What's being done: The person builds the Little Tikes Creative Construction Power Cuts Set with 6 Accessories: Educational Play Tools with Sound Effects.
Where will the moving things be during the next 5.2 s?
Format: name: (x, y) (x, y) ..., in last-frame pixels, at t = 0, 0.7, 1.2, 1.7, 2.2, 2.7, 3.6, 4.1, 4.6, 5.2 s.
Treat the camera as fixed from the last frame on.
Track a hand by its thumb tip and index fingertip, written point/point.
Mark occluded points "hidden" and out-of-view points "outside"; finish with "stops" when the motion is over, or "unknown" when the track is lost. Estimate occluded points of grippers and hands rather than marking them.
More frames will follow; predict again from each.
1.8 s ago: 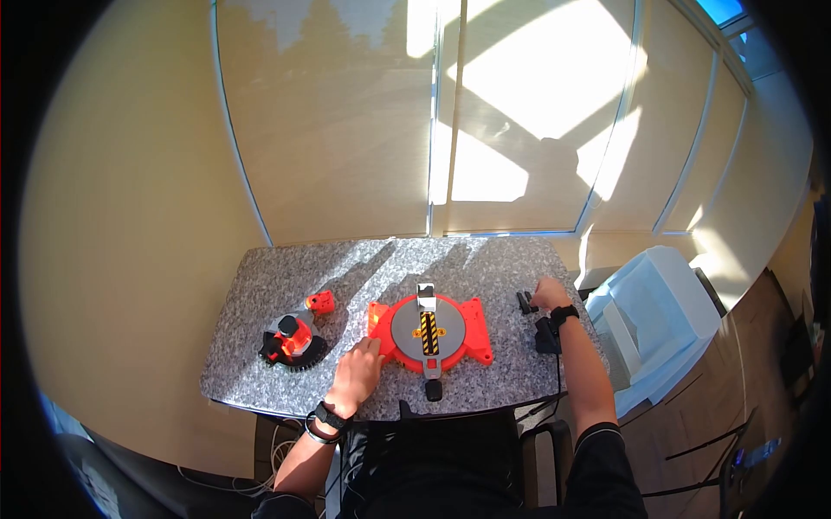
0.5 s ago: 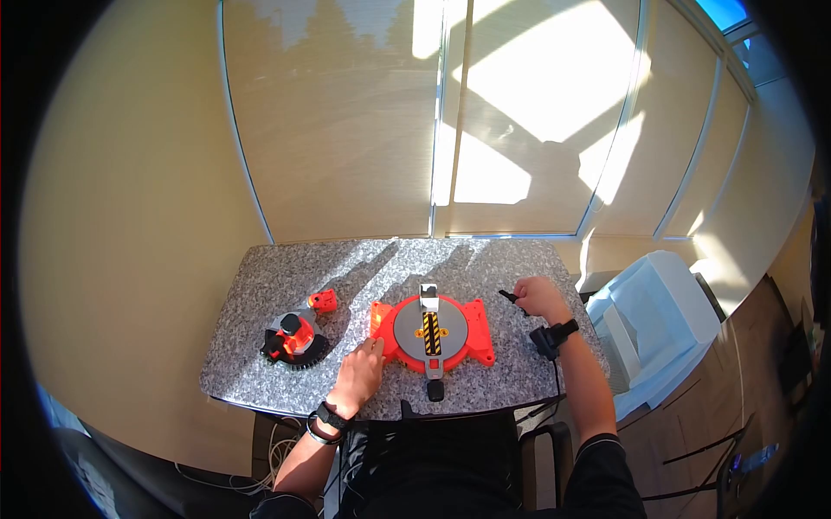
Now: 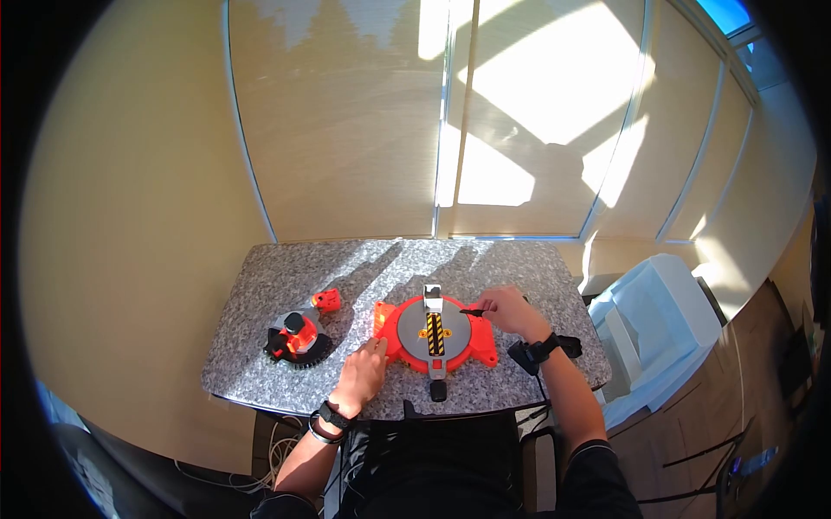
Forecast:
small black plastic fence piece: (531, 305) (531, 305) (531, 305) (531, 305) (529, 308) (528, 310) (528, 310) (498, 311) (457, 343) (411, 318)
left hand: (384, 356)/(384, 340) (386, 357)/(384, 340) (387, 357)/(384, 339) (389, 359)/(384, 338) (388, 359)/(381, 333) (385, 358)/(382, 334) (388, 353)/(387, 329) (406, 344)/(406, 328) (439, 352)/(444, 336) (401, 323)/(409, 311)
right hand: (486, 311)/(481, 305) (479, 315)/(472, 310) (478, 315)/(473, 311) (481, 315)/(474, 312) (501, 304)/(498, 296) (524, 300)/(529, 295) (524, 304)/(526, 293) (505, 308)/(502, 297) (465, 343)/(466, 332) (464, 346)/(464, 334)

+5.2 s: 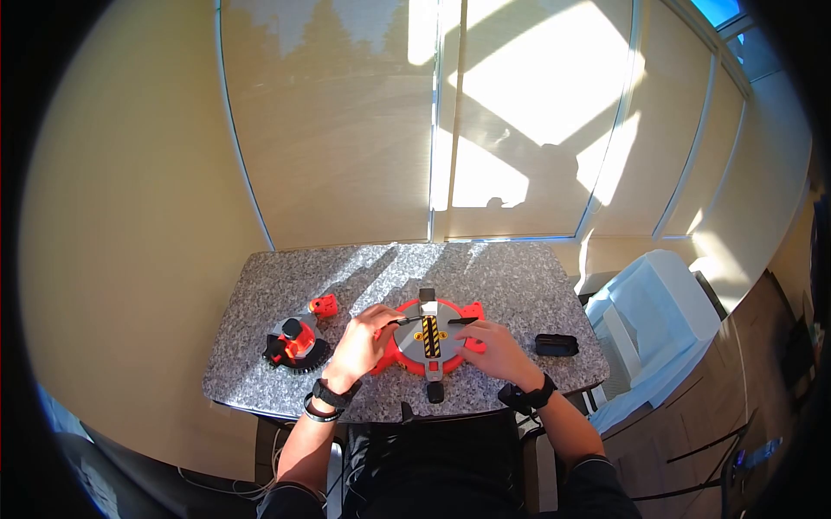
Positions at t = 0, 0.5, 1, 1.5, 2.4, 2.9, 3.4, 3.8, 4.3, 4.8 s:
left hand: (395, 326)/(403, 314) (382, 321)/(391, 311) (385, 323)/(392, 314) (384, 322)/(392, 316) (386, 326)/(392, 315) (366, 328)/(367, 308) (290, 341)/(269, 316) (279, 353)/(267, 340) (272, 346)/(267, 345) (271, 335)/(266, 331)
right hand: (458, 347)/(458, 336) (471, 357)/(470, 346) (470, 358)/(469, 348) (471, 360)/(470, 350) (469, 359)/(469, 350) (470, 361)/(469, 352) (468, 361)/(469, 352) (468, 361)/(469, 352) (468, 361)/(469, 352) (468, 353)/(467, 342)

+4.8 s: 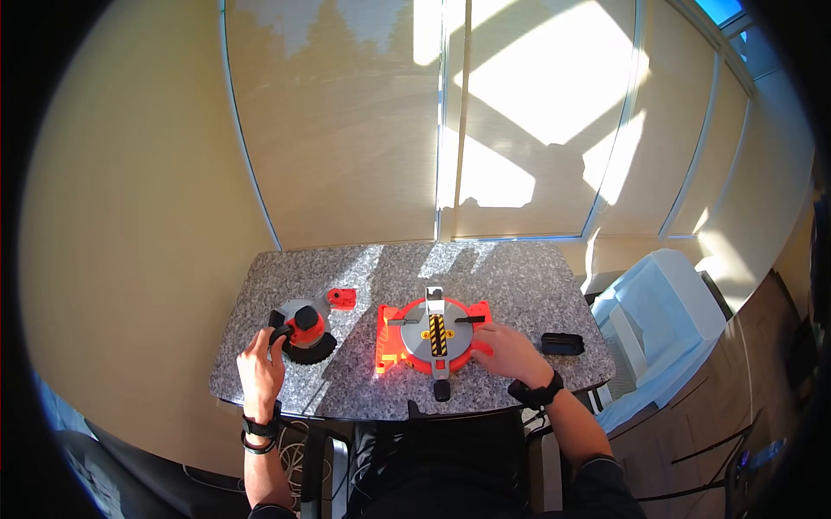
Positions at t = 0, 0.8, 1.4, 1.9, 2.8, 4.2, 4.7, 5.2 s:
red and black toy miter saw head: (306, 328) (379, 316) (396, 314) (420, 278) (450, 252) (451, 285) stops
left hand: (279, 333)/(273, 329) (355, 349)/(354, 335) (391, 344)/(390, 329) (390, 326)/(383, 285) (402, 358)/(397, 340) (402, 361)/(397, 349) stops
right hand: (475, 351)/(474, 340) (420, 314)/(417, 279) (421, 312)/(423, 280) (436, 289)/(430, 264) (437, 264)/(431, 246) (441, 293)/(439, 286) (446, 298)/(436, 274) (453, 298)/(453, 292)

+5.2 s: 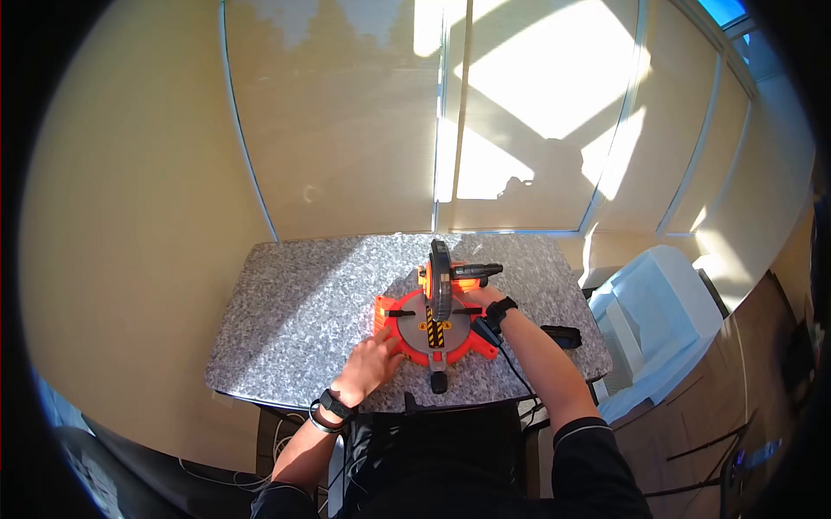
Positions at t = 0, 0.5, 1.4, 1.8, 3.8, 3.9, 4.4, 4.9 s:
red and black toy miter saw head: (448, 278) (448, 278) (448, 278) (448, 278) (445, 315) (445, 315) (445, 310) (446, 297)
right hand: (450, 290)/(451, 284) (445, 289)/(438, 276) (495, 280)/(481, 255) (501, 279)/(479, 242) (464, 349)/(456, 316) (464, 351)/(457, 318) (467, 343)/(459, 311) (467, 319)/(462, 285)

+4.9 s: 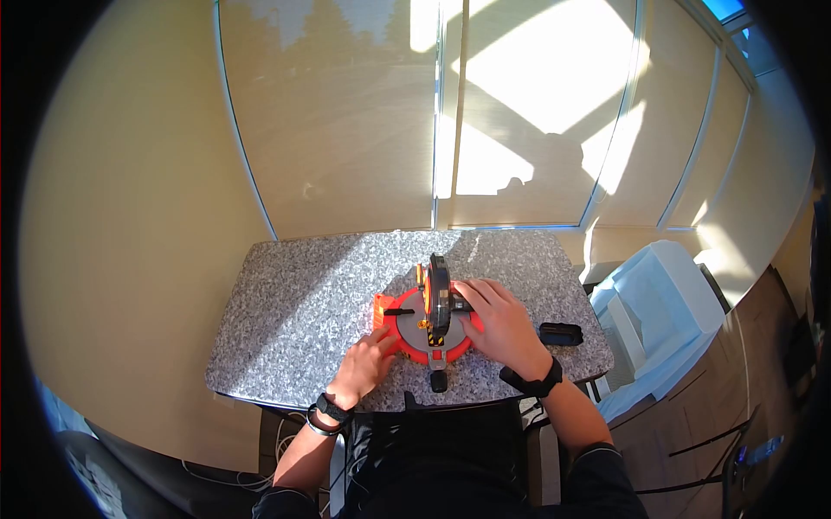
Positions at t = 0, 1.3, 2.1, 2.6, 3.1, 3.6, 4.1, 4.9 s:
red and black toy miter saw head: (444, 295) (445, 303) (445, 313) (445, 304) (447, 285) stops
black oblong plastic dust bag: (561, 333) (561, 333) (561, 333) (561, 333) (561, 333) (561, 333) (559, 331) (525, 338)
left hand: (390, 356)/(395, 335) (390, 355)/(394, 335) (389, 356)/(395, 334) (390, 357)/(395, 335) (389, 359)/(395, 336) (389, 359)/(394, 338) (392, 358)/(395, 339) (421, 364)/(422, 335)
right hand: (466, 318)/(460, 283) (471, 326)/(472, 313) (467, 349)/(470, 343) (475, 338)/(472, 326) (495, 329)/(492, 316) (553, 318)/(549, 290) (563, 347)/(563, 320) (532, 355)/(528, 315)

